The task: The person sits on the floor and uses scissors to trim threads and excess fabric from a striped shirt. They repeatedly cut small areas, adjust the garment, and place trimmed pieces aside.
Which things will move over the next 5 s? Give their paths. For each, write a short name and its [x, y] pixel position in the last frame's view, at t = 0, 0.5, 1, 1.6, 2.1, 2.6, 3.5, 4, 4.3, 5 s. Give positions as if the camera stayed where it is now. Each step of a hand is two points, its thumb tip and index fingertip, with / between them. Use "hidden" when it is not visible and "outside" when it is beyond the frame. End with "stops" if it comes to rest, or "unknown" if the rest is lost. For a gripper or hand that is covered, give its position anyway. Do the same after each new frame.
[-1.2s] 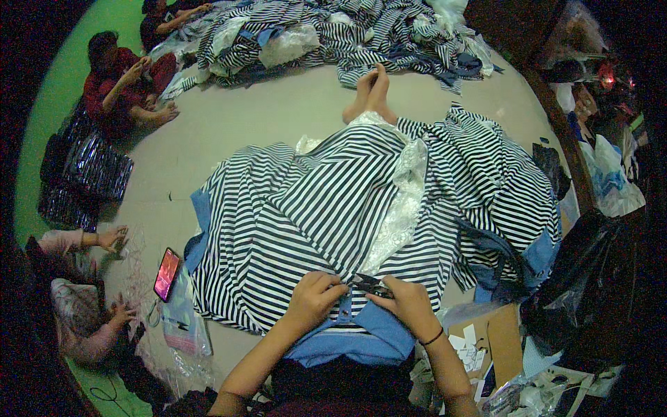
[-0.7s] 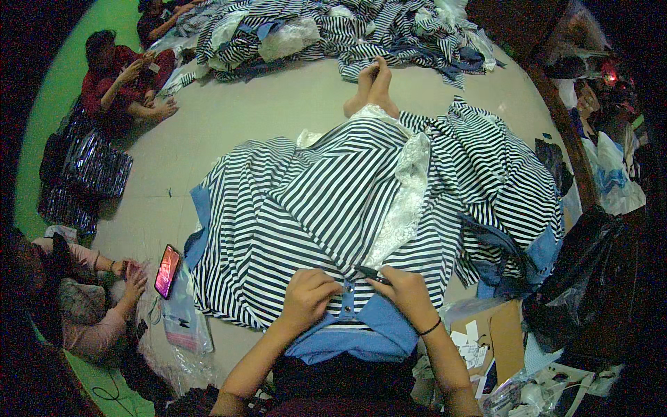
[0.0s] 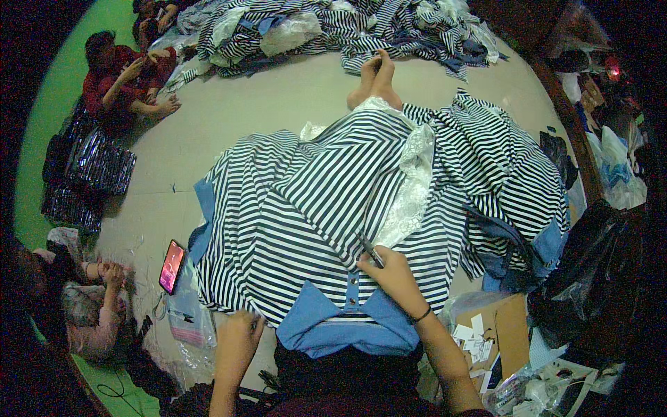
black thread snips: [371, 251] [385, 256] [384, 263] [377, 254] [378, 254] [376, 251] [380, 250] [381, 249] [382, 249] [381, 255]
left hand: [262, 324]/[257, 323] [352, 267]/[353, 258] [350, 277]/[353, 266] [356, 270]/[350, 265] [358, 261]/[354, 258] [361, 266]/[358, 263] [365, 261]/[360, 260] [365, 259]/[361, 256] [370, 263]/[366, 258] [369, 268]/[366, 264]
right hand: [360, 264]/[368, 260] [370, 260]/[370, 263] [380, 272]/[394, 261] [375, 266]/[386, 251] [374, 265]/[389, 252] [377, 262]/[391, 250] [380, 263]/[392, 247] [382, 263]/[393, 245] [383, 263]/[394, 247] [382, 267]/[392, 252]

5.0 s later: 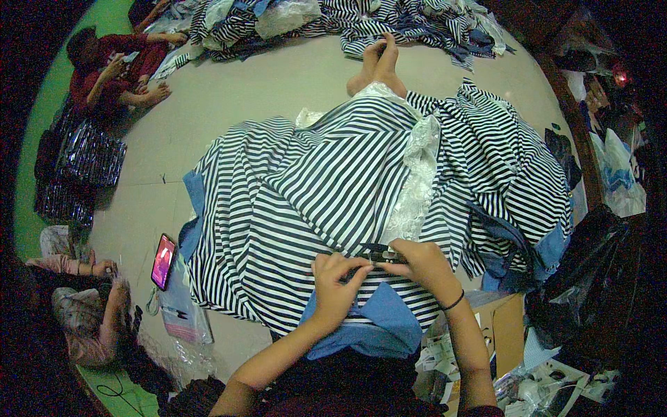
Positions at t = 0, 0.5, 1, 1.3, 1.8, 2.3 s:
black thread snips: [381, 254] [393, 237] [378, 275] [373, 274] [391, 254] [409, 245]
left hand: [369, 269]/[365, 264] [366, 274]/[364, 270] [352, 288]/[359, 281] [354, 285]/[358, 280] [250, 372]/[250, 368] [351, 267]/[367, 249]
right hand: [382, 267]/[393, 251] [393, 248]/[406, 241] [382, 289]/[394, 275] [378, 285]/[390, 272] [383, 268]/[392, 245] [396, 251]/[391, 228]

